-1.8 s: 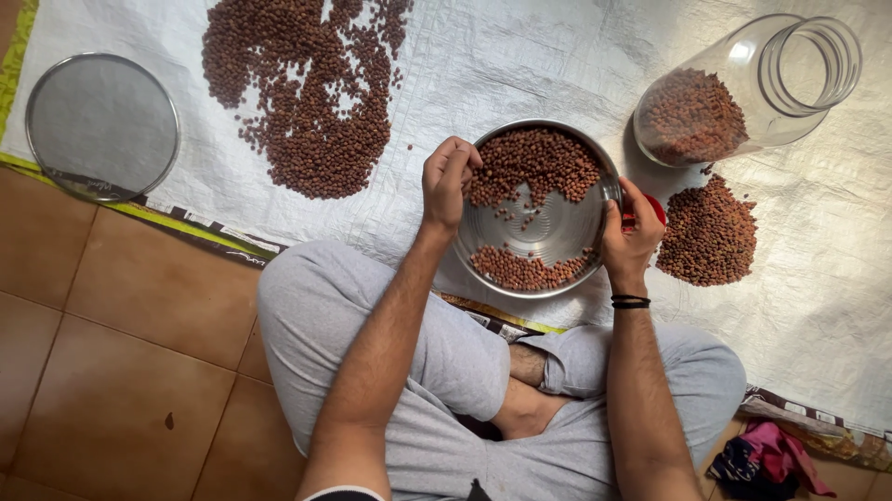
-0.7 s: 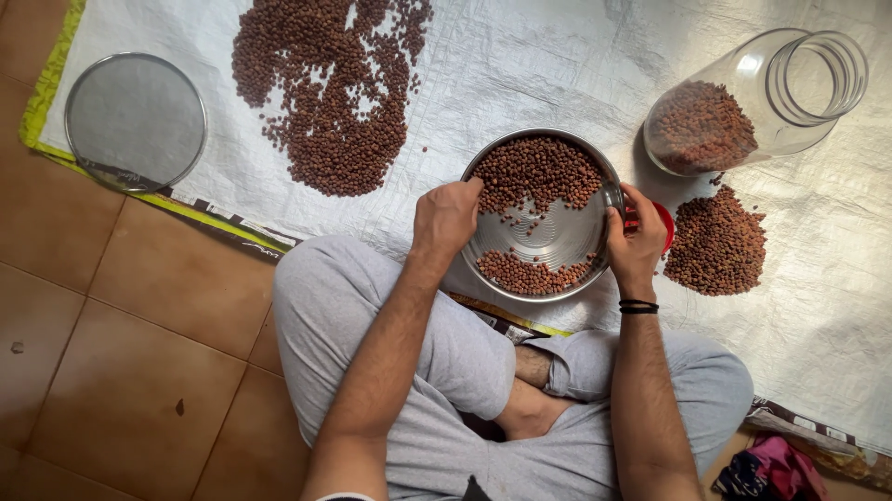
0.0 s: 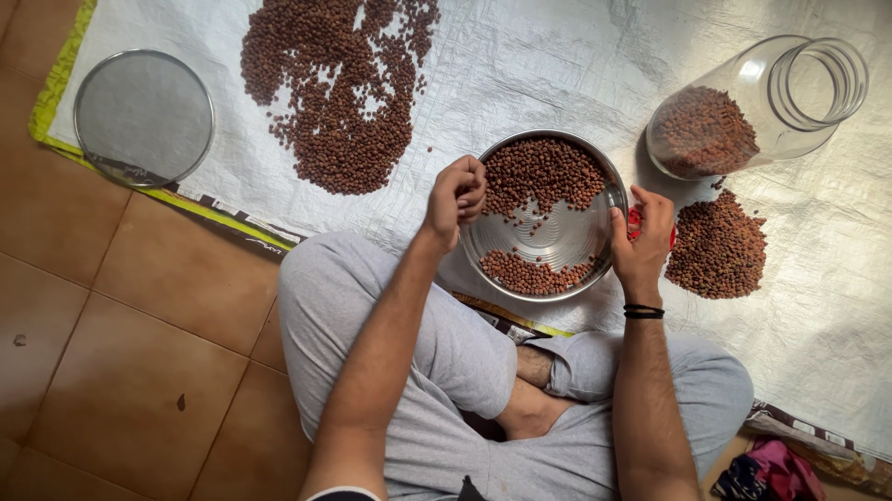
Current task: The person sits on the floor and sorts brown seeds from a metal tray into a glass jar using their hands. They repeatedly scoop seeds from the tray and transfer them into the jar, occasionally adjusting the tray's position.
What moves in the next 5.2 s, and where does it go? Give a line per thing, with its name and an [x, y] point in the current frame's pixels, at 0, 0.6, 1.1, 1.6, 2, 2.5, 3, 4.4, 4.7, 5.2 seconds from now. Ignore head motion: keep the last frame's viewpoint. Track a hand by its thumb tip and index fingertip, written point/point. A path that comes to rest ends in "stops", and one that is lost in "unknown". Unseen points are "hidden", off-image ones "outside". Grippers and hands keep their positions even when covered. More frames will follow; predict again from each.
small handful of brown seeds: [467, 200] hidden hidden [469, 192] hidden hidden hidden [487, 198] stops
left hand: [471, 174]/[475, 187] [489, 183]/[480, 172] [472, 180]/[472, 191] [470, 162]/[481, 183] [492, 183]/[492, 186] [484, 189]/[485, 185] [507, 188]/[501, 190] [493, 163]/[495, 197] [501, 181]/[489, 190] [495, 203]/[493, 203]
right hand: [614, 210]/[632, 190] [625, 213]/[628, 196] [626, 215]/[626, 199] [627, 216]/[626, 200] [627, 215]/[624, 200] [626, 213]/[624, 198] [627, 213]/[623, 197] [625, 217]/[620, 199] [614, 214]/[610, 198] [561, 221]/[563, 210]

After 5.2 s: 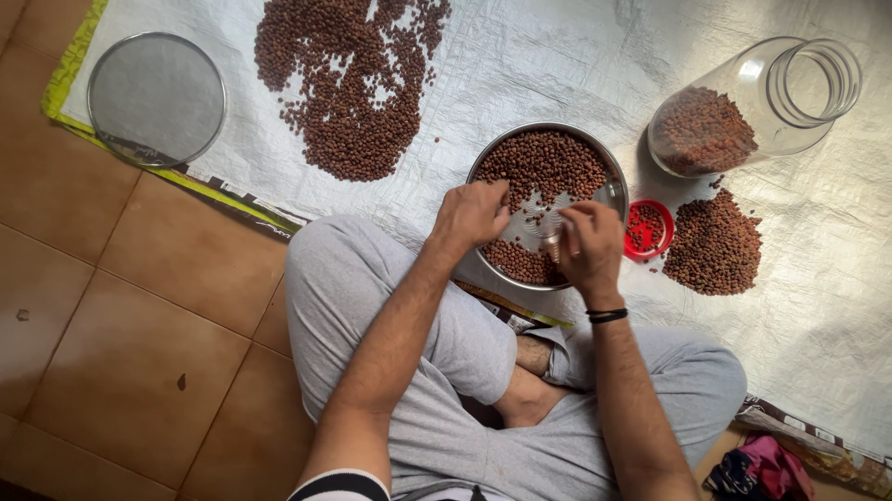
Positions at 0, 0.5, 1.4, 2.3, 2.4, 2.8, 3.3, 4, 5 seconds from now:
small handful of brown seeds: [495, 195] [497, 194] [501, 200] hidden hidden hidden [564, 296] [649, 252] [627, 248]
left hand: [499, 206]/[497, 206] [520, 192]/[508, 204] [519, 198]/[518, 203] [514, 215]/[525, 217] [515, 218]/[527, 218] [537, 223]/[529, 221] [579, 264]/[590, 285] [667, 234]/[681, 246] [569, 325]/[586, 320]
right hand: [563, 224]/[565, 213] [535, 228]/[540, 223] [559, 228]/[556, 220] [589, 220]/[587, 212] [586, 220]/[584, 212] [590, 220]/[588, 212] [594, 286]/[586, 255] [821, 268]/[830, 263] [652, 294]/[664, 289]

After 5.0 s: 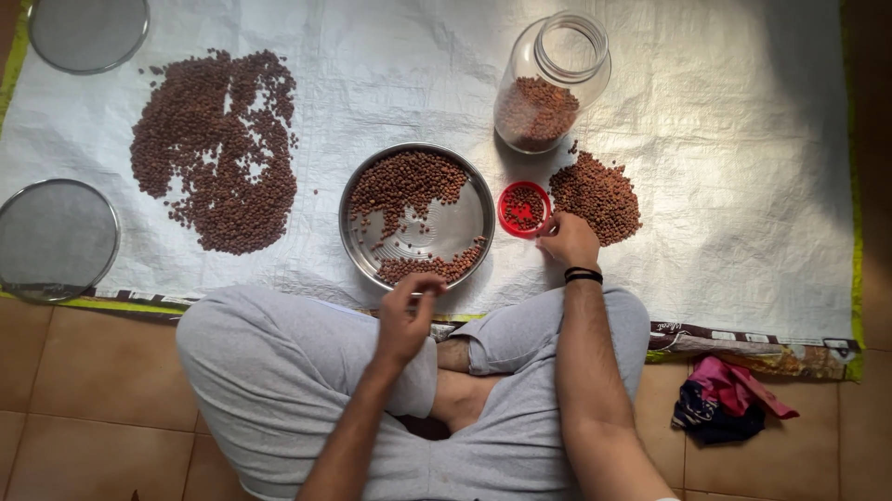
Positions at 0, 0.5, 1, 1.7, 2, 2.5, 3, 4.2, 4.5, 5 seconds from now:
left hand: [430, 291]/[441, 281] [353, 296]/[362, 289] [344, 301]/[353, 293] [372, 257]/[381, 255] [380, 252]/[390, 251] [383, 246]/[395, 240] [398, 245]/[402, 234] [416, 251]/[417, 251] [418, 254]/[417, 252] [379, 215]/[375, 218]
right hand: [537, 243]/[546, 235] [533, 239]/[537, 236] [530, 237]/[532, 231] [533, 215]/[530, 212] [525, 207]/[522, 205] [504, 202]/[504, 201] stops

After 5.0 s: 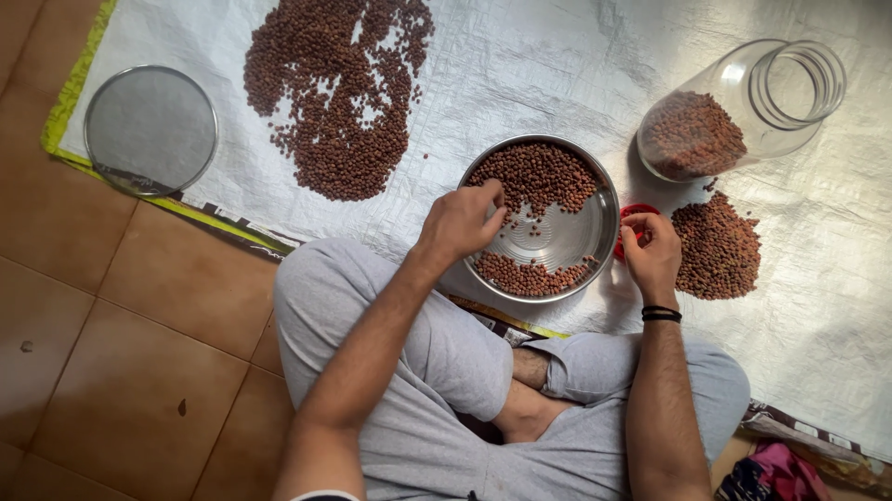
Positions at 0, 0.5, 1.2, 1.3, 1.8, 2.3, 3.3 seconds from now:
left hand: [500, 209]/[494, 210] [490, 209]/[502, 207] [502, 214]/[501, 213] [506, 203]/[504, 204] [493, 200]/[494, 202] [490, 206]/[489, 210] [478, 176]/[485, 193]
right hand: [627, 228]/[627, 223] [625, 225]/[625, 220] [607, 211]/[610, 210] stops

